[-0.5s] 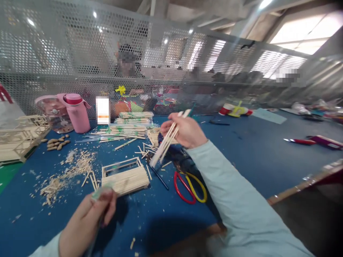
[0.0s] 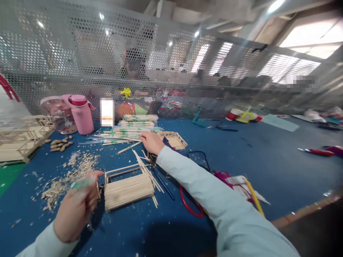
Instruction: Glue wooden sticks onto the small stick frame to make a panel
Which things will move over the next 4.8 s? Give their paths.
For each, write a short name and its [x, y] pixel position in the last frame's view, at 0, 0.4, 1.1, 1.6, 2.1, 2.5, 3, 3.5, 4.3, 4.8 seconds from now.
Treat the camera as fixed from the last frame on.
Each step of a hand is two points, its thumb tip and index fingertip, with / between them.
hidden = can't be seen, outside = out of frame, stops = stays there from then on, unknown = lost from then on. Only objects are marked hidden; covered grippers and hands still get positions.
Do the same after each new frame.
bunch of crumpled clear and green wrappers: [81, 186] [63, 177] [87, 143] [129, 190] [119, 218] [86, 158] [125, 186] [120, 217] [74, 168] [63, 167]
pair of wooden chopsticks: hidden hidden [113, 171] [123, 177] [175, 172] [171, 176] [160, 186] stops
pair of wooden chopsticks: hidden hidden [129, 151] [157, 131] [170, 124] [132, 161] [122, 182] [186, 152] [160, 185] [160, 185]
plastic-wrapped pair of chopsticks: hidden hidden hidden hidden hidden hidden hidden hidden [115, 141] [123, 136]
left hand: [99, 175]/[99, 174] [87, 170]/[99, 175] [107, 142]/[108, 143] [135, 182]/[128, 200] [129, 223]/[127, 204] [101, 151]/[113, 152] [133, 185]/[131, 201] [126, 220]/[121, 210] [92, 168]/[92, 169] [81, 166]/[89, 165]
right hand: [140, 137]/[140, 138] [136, 135]/[138, 133] [129, 181]/[132, 180] [148, 157]/[148, 169] [166, 133]/[172, 143] [139, 168]/[138, 174] [142, 175]/[139, 186] [183, 118]/[182, 134] unknown

